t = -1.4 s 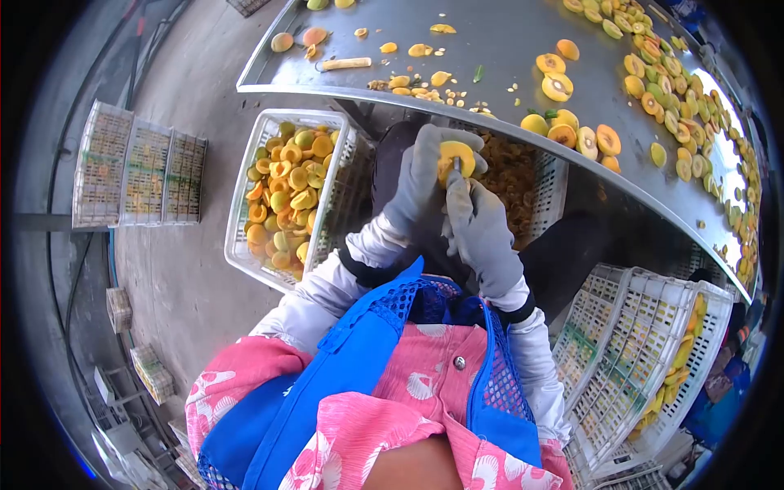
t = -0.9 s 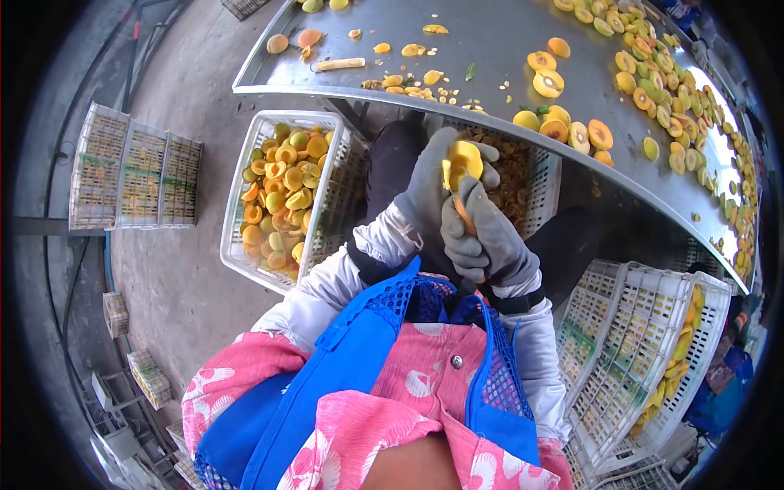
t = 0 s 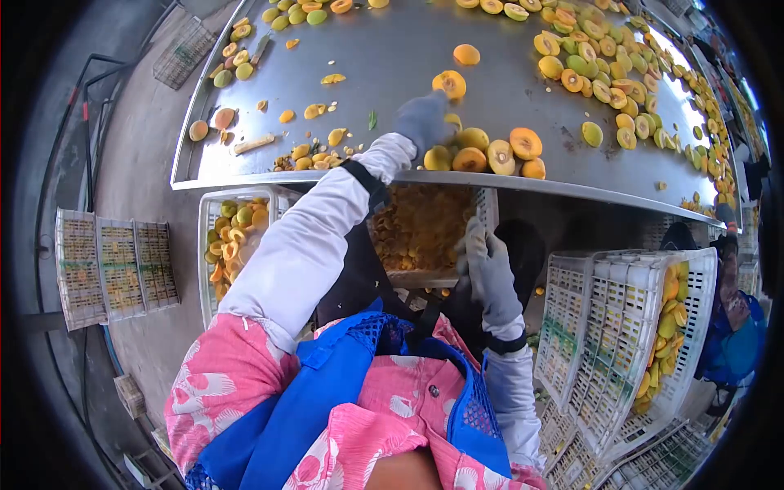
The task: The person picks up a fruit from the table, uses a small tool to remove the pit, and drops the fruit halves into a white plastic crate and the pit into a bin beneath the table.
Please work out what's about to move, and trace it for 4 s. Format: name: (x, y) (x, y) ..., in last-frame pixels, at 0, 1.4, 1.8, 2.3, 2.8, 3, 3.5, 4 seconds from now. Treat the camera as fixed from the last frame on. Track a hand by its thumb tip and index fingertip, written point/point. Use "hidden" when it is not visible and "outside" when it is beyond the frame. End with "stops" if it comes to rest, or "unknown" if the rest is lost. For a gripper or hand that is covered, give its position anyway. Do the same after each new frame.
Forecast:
wooden-handled pitting tool: (469, 245) (433, 265) (428, 271) (420, 275) (404, 309) (407, 306) (408, 292) (400, 278)
yellow peach half: (451, 124) (426, 233) (421, 238) (414, 244) (431, 232) (433, 227) (433, 239) (288, 227)
left hand: (451, 125)/(442, 107) (395, 226)/(424, 212) (377, 239)/(410, 218) (371, 235)/(402, 220) (410, 220)/(428, 223) (421, 218)/(440, 226) (412, 222)/(450, 239) (264, 209)/(275, 204)
right hand: (475, 227)/(463, 247) (413, 267)/(414, 272) (404, 272)/(424, 271) (396, 277)/(415, 279) (405, 270)/(398, 316) (403, 264)/(402, 307) (421, 255)/(406, 297) (410, 244)/(398, 290)

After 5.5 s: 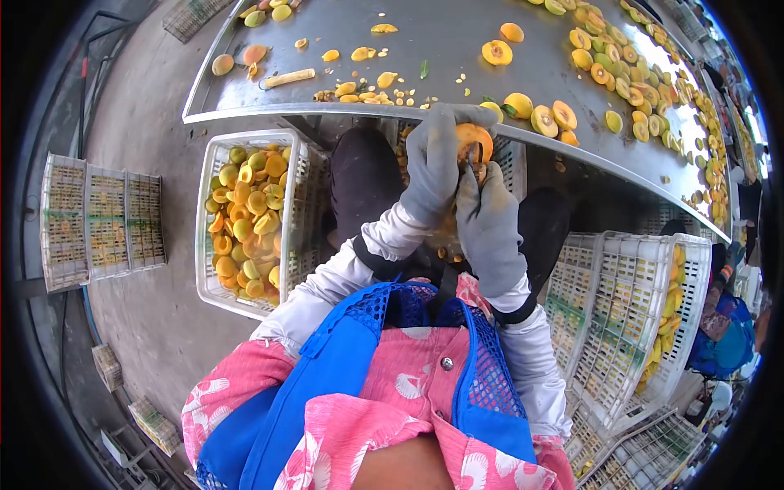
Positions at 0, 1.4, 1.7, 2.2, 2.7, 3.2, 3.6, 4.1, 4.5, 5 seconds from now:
wooden-handled pitting tool: (479, 173) (492, 201) (520, 216) (526, 185) (502, 170) (490, 211) (491, 219) (480, 205) (518, 229) (519, 192)
yellow-orange peach half: (517, 105) (517, 105) (517, 105) (517, 101) (504, 139) (487, 146) (508, 177) (277, 139) hidden hidden
yellow peach half: (490, 111) (490, 111) (490, 111) (490, 111) (490, 111) (490, 111) (490, 111) (490, 111) (499, 114) (510, 150)
left hand: (446, 113)/(487, 121) (294, 135)/(288, 132) (504, 113)/(508, 93) (519, 103)/(529, 90) (493, 110)/(520, 121) (508, 132)/(506, 149) (513, 140)/(527, 177) (296, 119)/(290, 118) (501, 103)/(485, 85) (524, 157)/(522, 125)
right hand: (463, 174)/(473, 175) (503, 175)/(482, 209) (533, 194)/(510, 219) (531, 158)/(512, 179) (486, 166)/(488, 159) (493, 174)/(477, 210) (506, 180)/(485, 227) (498, 181)/(471, 217) (533, 211)/(510, 235) (535, 160)/(512, 167)

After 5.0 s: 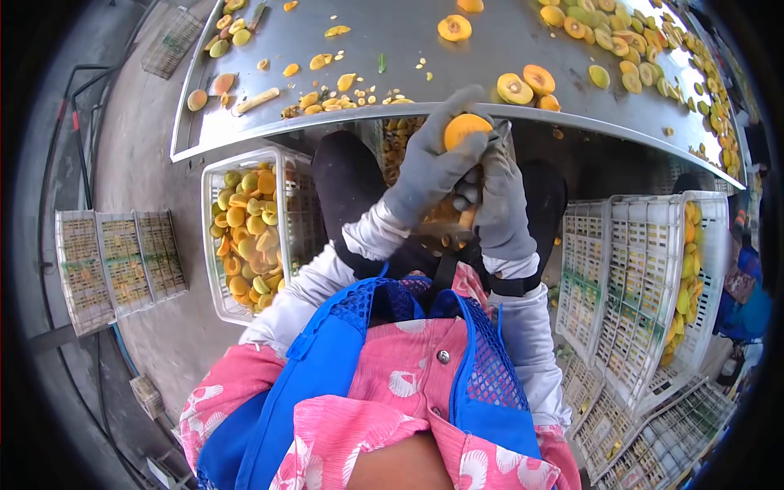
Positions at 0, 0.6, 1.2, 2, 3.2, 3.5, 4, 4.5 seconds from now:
wooden-handled pitting tool: (485, 175) (438, 189) (436, 194) (430, 223) (438, 203) (461, 187) (505, 208) (464, 174)
yellow peach half: (467, 131) (423, 166) (433, 173) (440, 176) (290, 167) hidden hidden hidden
yellow peach half: (514, 88) (514, 88) (514, 88) (514, 88) (514, 88) (514, 88) (516, 90) (455, 143)
left hand: (479, 136)/(475, 101) (396, 147)/(429, 141) (417, 143)/(442, 162) (436, 148)/(449, 153) (271, 152)/(285, 152) (338, 108)/(328, 93) (510, 91)/(493, 76) (456, 142)/(457, 126)
right hand: (496, 137)/(473, 149) (416, 197)/(437, 195) (421, 199)/(436, 200) (426, 194)/(418, 224) (440, 174)/(429, 214) (461, 166)/(448, 196) (483, 203)/(482, 199) (445, 175)/(441, 184)

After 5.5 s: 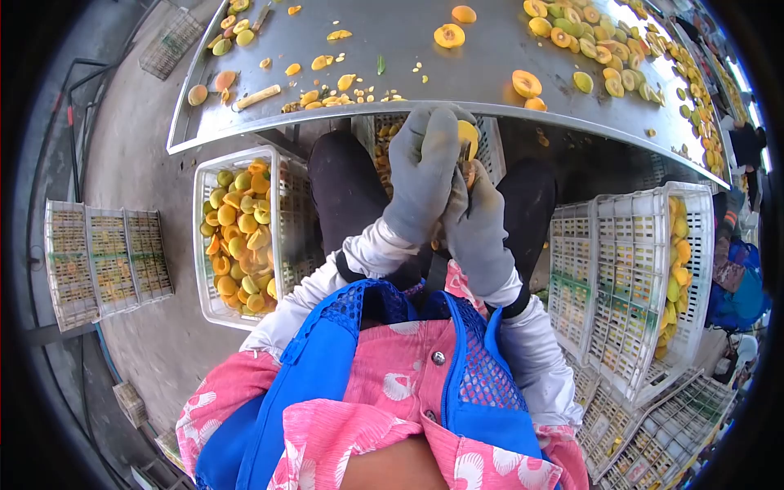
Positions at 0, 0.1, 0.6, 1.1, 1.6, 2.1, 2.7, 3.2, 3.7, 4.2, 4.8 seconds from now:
wooden-handled pitting tool: (469, 175) (472, 171) (467, 182) (454, 203) (449, 190) (532, 199) (489, 132) (466, 139) (452, 180) (439, 180) (495, 170)
yellow peach half: (466, 140) (466, 136) (443, 138) (471, 162) hidden hidden hidden hidden hidden hidden hidden
orange peach half: (527, 83) (527, 83) (527, 83) (527, 83) (527, 83) (534, 84) (480, 104) (449, 99) (463, 122) (239, 167) hidden
left hand: (444, 114)/(465, 121) (437, 109)/(463, 115) (465, 121)/(475, 134) (472, 124)/(474, 159) (273, 130)/(259, 132) (529, 83)/(520, 64) (482, 100)/(484, 83) (442, 81)/(460, 87) (456, 99)/(472, 110) (257, 150)/(246, 144) (458, 43)/(450, 34)
right hand: (441, 174)/(448, 176) (449, 168)/(455, 169) (444, 179)/(450, 180) (463, 166)/(451, 219) (459, 161)/(442, 200) (544, 188)/(518, 201) (473, 129)/(469, 143) (445, 138)/(444, 142) (458, 141)/(438, 185) (451, 157)/(434, 191) (505, 149)/(485, 172)

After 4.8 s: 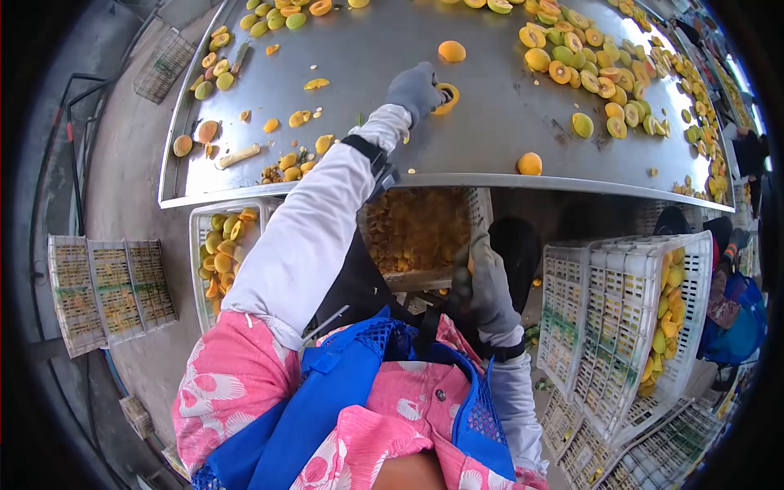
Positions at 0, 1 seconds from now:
wooden-handled pitting tool: (472, 260) (415, 267)
yellow-orange peach half: (445, 98) (413, 239)
left hand: (442, 95)/(434, 81) (389, 216)/(425, 216)
right hand: (484, 237)/(462, 260) (400, 261)/(406, 270)

